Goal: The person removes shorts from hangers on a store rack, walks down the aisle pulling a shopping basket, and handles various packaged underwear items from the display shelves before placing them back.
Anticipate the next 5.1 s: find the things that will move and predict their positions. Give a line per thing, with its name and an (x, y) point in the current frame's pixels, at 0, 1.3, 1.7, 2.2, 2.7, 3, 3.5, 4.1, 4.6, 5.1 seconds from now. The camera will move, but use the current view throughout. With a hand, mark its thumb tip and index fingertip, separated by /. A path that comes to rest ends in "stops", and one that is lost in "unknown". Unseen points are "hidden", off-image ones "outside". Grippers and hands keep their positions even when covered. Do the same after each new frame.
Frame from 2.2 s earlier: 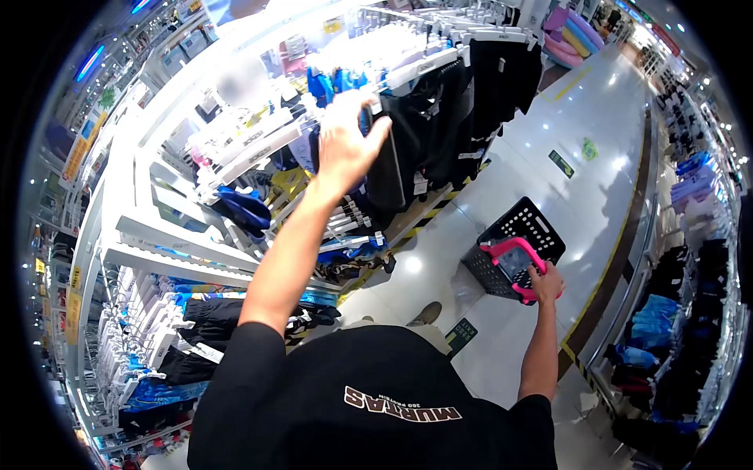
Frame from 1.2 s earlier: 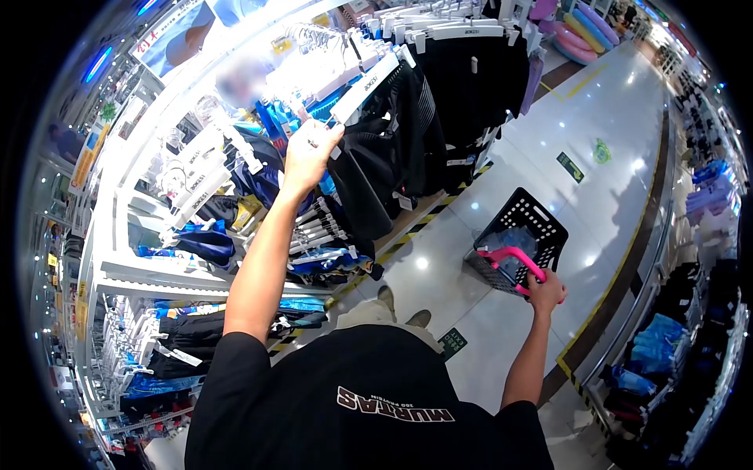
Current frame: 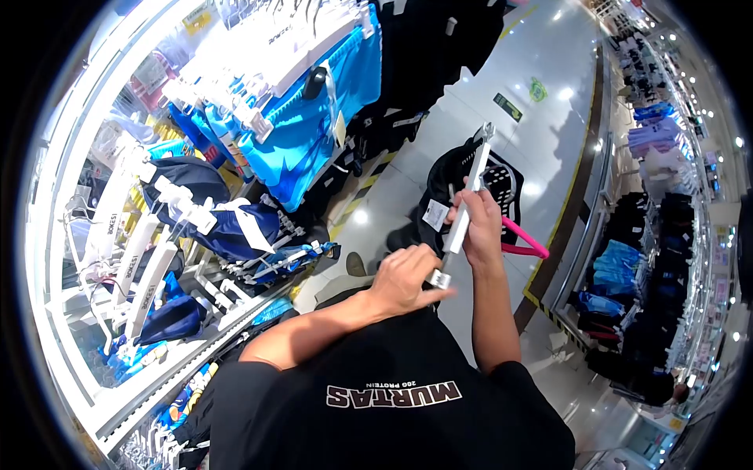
black shopping basket with pink handle: (497, 197) (497, 197) (497, 197) (497, 197) (497, 197) (491, 185) (512, 161) (545, 141) (548, 133) (545, 130)
black swim shorts with gray stripes on a white hanger: (453, 197) (423, 194) (381, 139) (341, 128) (335, 132) stops
plain black shorts on a white hanger: (441, 41) (441, 41) (441, 41) (441, 41) (441, 41) (441, 41) (441, 41) (441, 41) (461, 38) (503, 23)
left hand: (451, 288)/(435, 268) (425, 243)/(432, 236) (334, 262)/(336, 193) (287, 174)/(276, 155) (298, 200)/(273, 187) (351, 252)/(353, 249) (443, 122)/(443, 117) (455, 19)/outside (469, 14)/(451, 2) (532, 21)/(516, 11)
right hand: (466, 189)/(462, 182) (431, 195)/(433, 169) (399, 92)/(416, 60) (310, 65)/(348, 39) (460, 160)/(463, 152) (506, 223)/(514, 221) (515, 190)/(523, 190) (528, 158)/(535, 159) (532, 146)/(538, 147) (537, 144)/(545, 139)

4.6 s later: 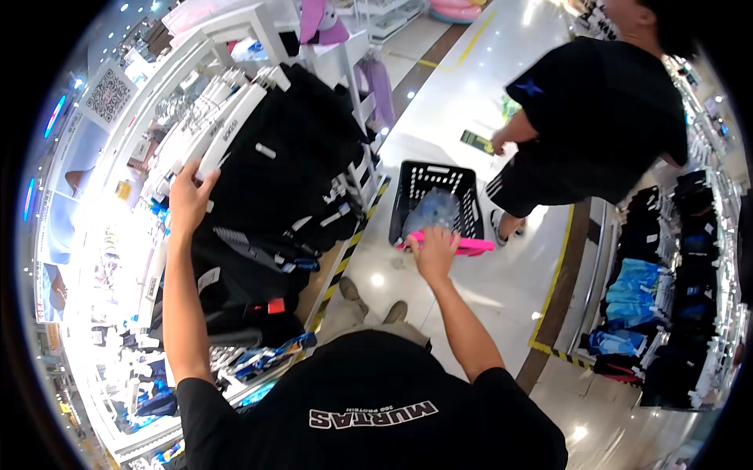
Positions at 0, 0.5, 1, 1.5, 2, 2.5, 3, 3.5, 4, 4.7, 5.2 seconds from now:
plain black shorts on a white hanger: (286, 150) (288, 123) (381, 184) (344, 241) (357, 234) (372, 232) (349, 223) (397, 226) (391, 232) (396, 228) (383, 231)
left hand: (215, 173)/(204, 168) (215, 173)/(208, 167) (383, 281)/(371, 256) (354, 264)/(354, 258) (357, 256)/(361, 258) (356, 260)/(357, 262) (361, 267)/(362, 267) (320, 263)/(340, 260) (372, 266)/(377, 256) (366, 269)/(365, 263) (368, 283)/(358, 291)
right hand: (412, 237)/(425, 233) (411, 236)/(426, 222) (361, 230)/(373, 210) (361, 281)/(363, 268) (379, 276)/(379, 270) (376, 271)/(386, 266) (365, 280)/(370, 264) (428, 280)/(431, 246) (395, 275)/(406, 259) (399, 253)/(398, 254) (385, 267)/(388, 267)

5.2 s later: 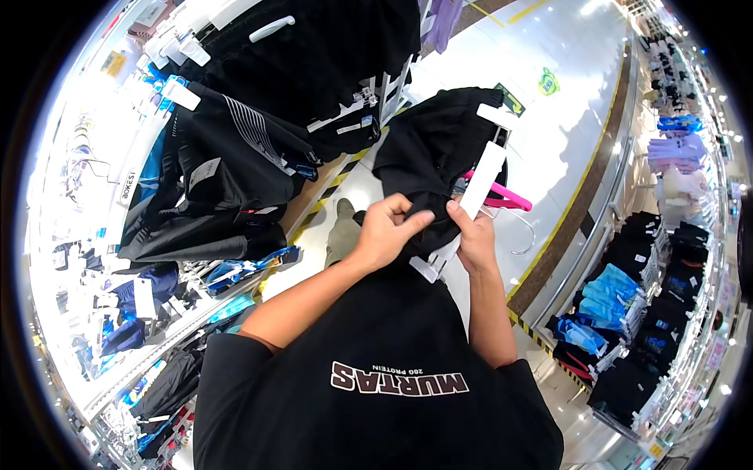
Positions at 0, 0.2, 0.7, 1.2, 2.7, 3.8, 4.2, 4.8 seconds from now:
black shopping basket with pink handle: (501, 184) (501, 184) (501, 184) (501, 184) (467, 120) (529, 49) (518, 20) outside
plain black shorts on a white hanger: (435, 159) (447, 166) (439, 165) (385, 170) (337, 53) (337, 53) (337, 53) hidden
left hand: (425, 217)/(410, 223) (376, 182)/(372, 197) (357, 170)/(360, 181) (334, 188)/(337, 164) (424, 164)/(429, 146) (514, 71)/(507, 67) (513, 42)/(507, 40) (500, 8)/(494, 7)
right hand: (451, 204)/(451, 204) (465, 199)/(466, 200) (465, 198)/(463, 198) (365, 91)/(360, 97) (473, 179)/(488, 174) (529, 76)/(533, 76) (527, 46)/(529, 46) (510, 7)/(512, 7)

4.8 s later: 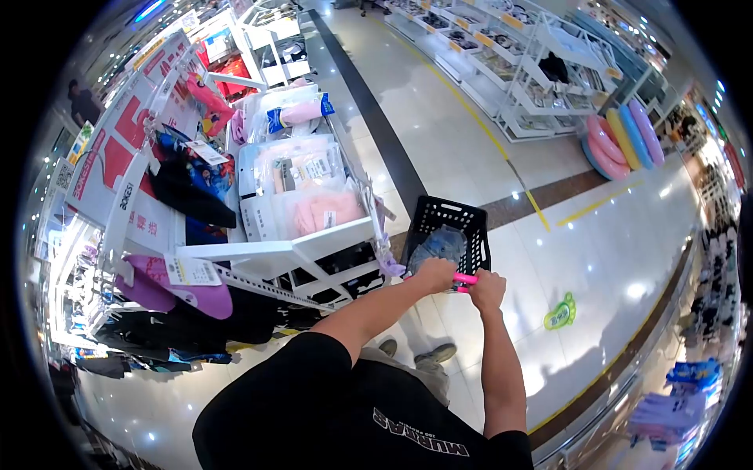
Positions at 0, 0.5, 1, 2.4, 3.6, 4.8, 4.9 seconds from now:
black shopping basket with pink handle: (446, 240) (467, 190) (457, 153) (397, 70) (354, 50) (356, 63) (356, 65)
left hand: (452, 281)/(447, 276) (470, 220)/(464, 217) (463, 178)/(456, 178) (392, 90)/(390, 90) (363, 62)/(359, 60) (392, 59)/(388, 62) (396, 59)/(393, 61)
right hand: (472, 281)/(476, 281) (486, 216)/(488, 215) (477, 172)/(478, 171) (406, 84)/(408, 83) (372, 57)/(374, 56) (396, 58)/(396, 57) (399, 57)/(399, 56)

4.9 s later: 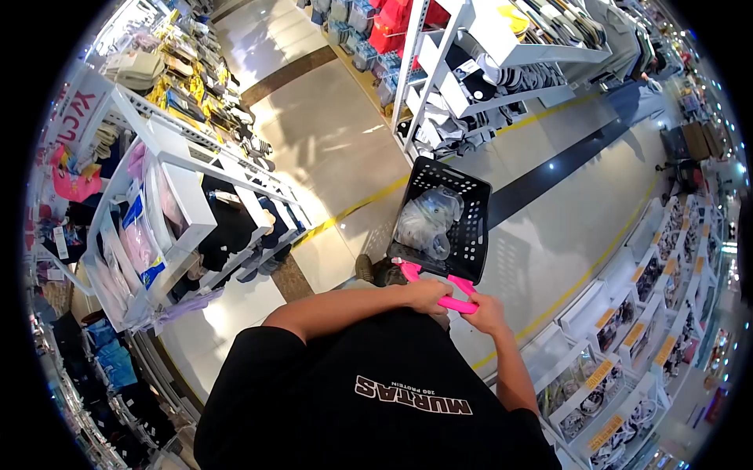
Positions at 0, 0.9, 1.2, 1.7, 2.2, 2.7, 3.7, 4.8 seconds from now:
black shopping basket with pink handle: (441, 220) (408, 225) (406, 214) (404, 180) (370, 154) (342, 139) (374, 120) (376, 66)
left hand: (444, 311)/(446, 301) (454, 323)/(458, 308) (467, 300)/(469, 287) (448, 239)/(451, 226) (433, 215)/(430, 200) (364, 193)/(362, 186) (323, 124)/(322, 126) (285, 81)/(285, 83)
right hand: (461, 311)/(470, 307) (476, 307)/(484, 301) (489, 275)/(494, 272) (474, 222)/(477, 217) (453, 188)/(456, 186) (446, 161)/(451, 159) (496, 204)/(494, 204) (464, 154)/(467, 142)

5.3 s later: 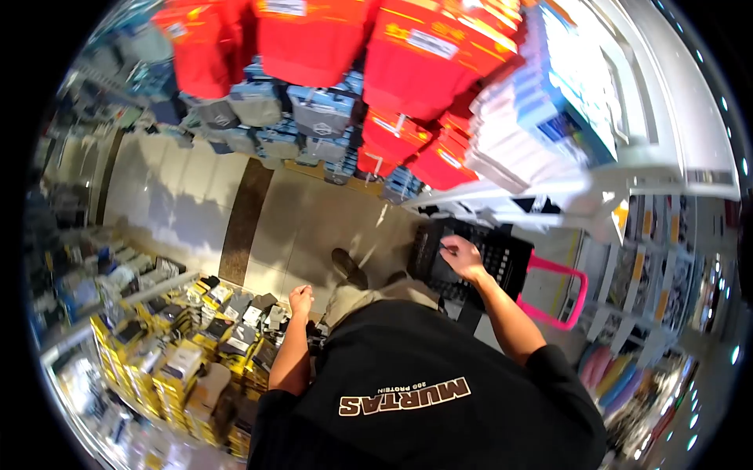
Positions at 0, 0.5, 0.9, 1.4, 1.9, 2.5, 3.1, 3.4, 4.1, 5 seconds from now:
white underwear pack with blue card header: (553, 129) (553, 129) (553, 129) (555, 154) (540, 202) (419, 177) (381, 189) (377, 188) (435, 190) (545, 146)
left hand: (310, 285)/(310, 286) (336, 221)/(336, 220) (470, 147)/(471, 124) (557, 144)/(552, 130) (483, 209)/(506, 177) (399, 166)/(409, 183) (364, 180)/(383, 183) (365, 199)/(376, 193) (351, 204)/(378, 183) (399, 57)/(379, 14)
right hand: (442, 251)/(445, 242) (438, 232)/(443, 223) (566, 171)/(613, 166) (602, 165)/(616, 155) (601, 223)/(593, 194) (403, 213)/(434, 194) (419, 190)/(409, 194) (384, 201)/(386, 197) (490, 214)/(532, 199) (549, 171)/(587, 182)

